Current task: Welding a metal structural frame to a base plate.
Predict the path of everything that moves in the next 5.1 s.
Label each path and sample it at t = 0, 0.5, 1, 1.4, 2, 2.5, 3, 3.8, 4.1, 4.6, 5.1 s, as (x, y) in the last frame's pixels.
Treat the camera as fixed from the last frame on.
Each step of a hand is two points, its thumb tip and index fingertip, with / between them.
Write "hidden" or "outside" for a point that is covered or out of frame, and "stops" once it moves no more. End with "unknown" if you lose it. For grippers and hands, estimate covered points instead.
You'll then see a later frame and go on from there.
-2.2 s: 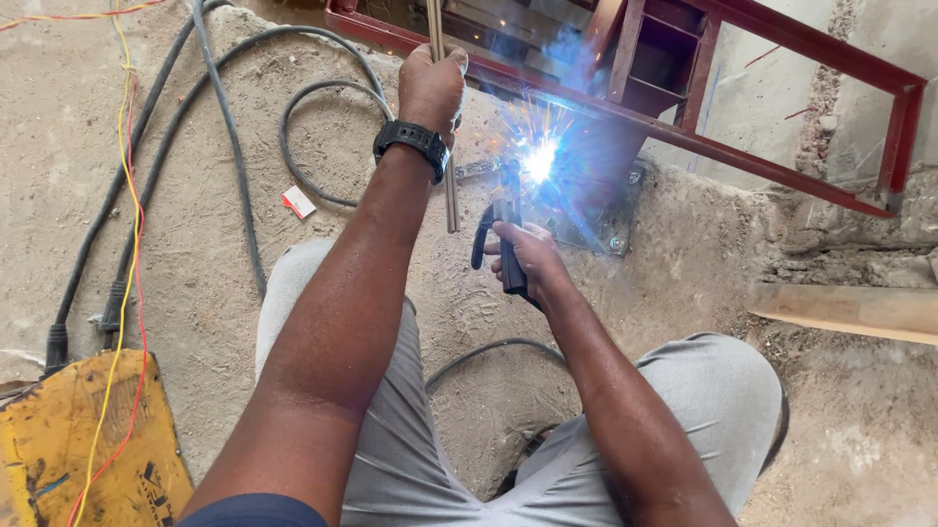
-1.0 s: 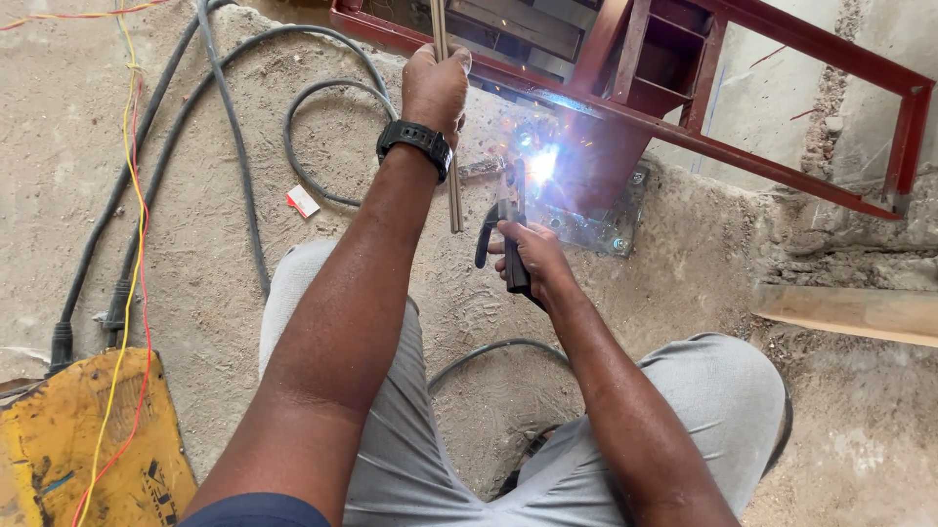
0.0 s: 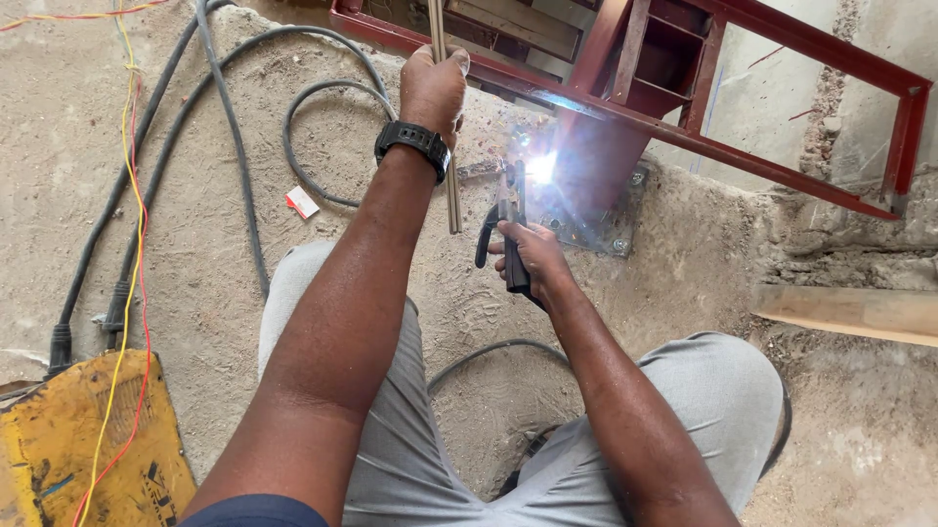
left hand: (460, 54)/(462, 50) (461, 53)/(462, 51) (461, 56)/(462, 52) (460, 53)/(463, 52) (459, 50)/(459, 53) (454, 73)/(455, 76) (458, 81)/(460, 84) (453, 75)/(455, 77) (458, 67)/(458, 71) (463, 59)/(462, 62) (464, 50)/(464, 49)
right hand: (504, 226)/(507, 228) (505, 226)/(505, 228) (504, 230)/(508, 230) (508, 226)/(508, 227) (505, 225)/(505, 227) (497, 239)/(496, 245) (502, 242)/(498, 247) (502, 239)/(497, 245) (505, 235)/(502, 241) (508, 229)/(505, 234) (501, 237)/(510, 225)

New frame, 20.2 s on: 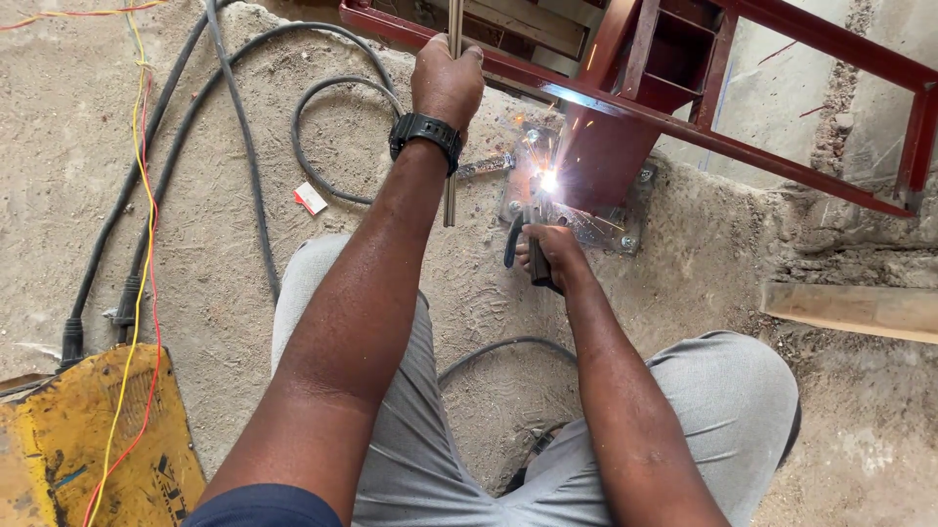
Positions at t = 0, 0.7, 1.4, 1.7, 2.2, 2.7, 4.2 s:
black electrode holder: (536, 234) (537, 235) (541, 233) (533, 231) (626, 202) (707, 292) (704, 284)
bundle of welding rods: (453, 94) (453, 94) (455, 92) (456, 86) (464, 94) (455, 105) (516, 244)
left hand: (475, 49)/(473, 51) (473, 53)/(471, 46) (476, 47)/(475, 44) (476, 47)/(476, 43) (483, 26)/(482, 40) (495, 50)/(491, 76) (534, 247)/(527, 245)
right hand: (527, 228)/(527, 233) (530, 228)/(532, 232) (532, 227)/(533, 232) (518, 238)/(528, 213) (640, 231)/(633, 206) (698, 335)/(731, 318) (709, 325)/(736, 318)

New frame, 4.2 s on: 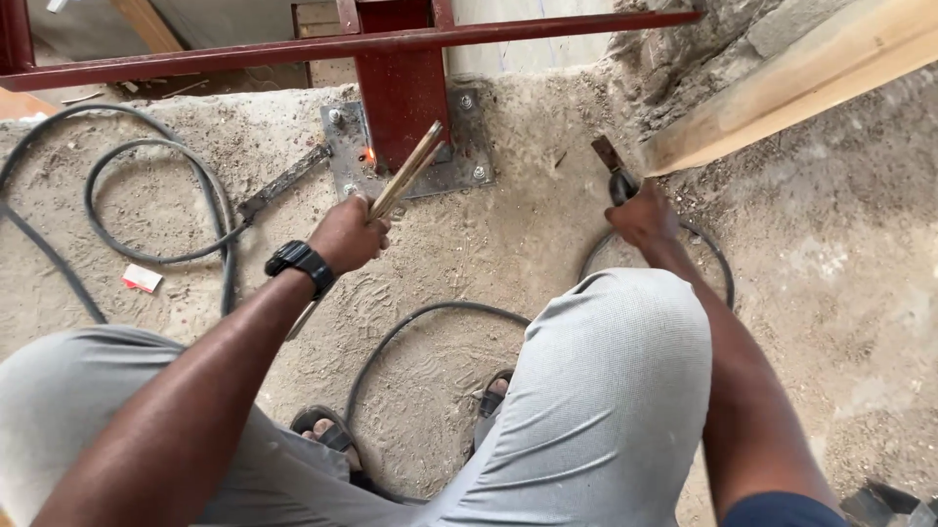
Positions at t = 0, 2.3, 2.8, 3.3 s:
black electrode holder: (620, 179) (604, 316) (587, 354) (587, 354)
right hand: (608, 216)/(636, 197) (535, 334)/(530, 323) outside outside

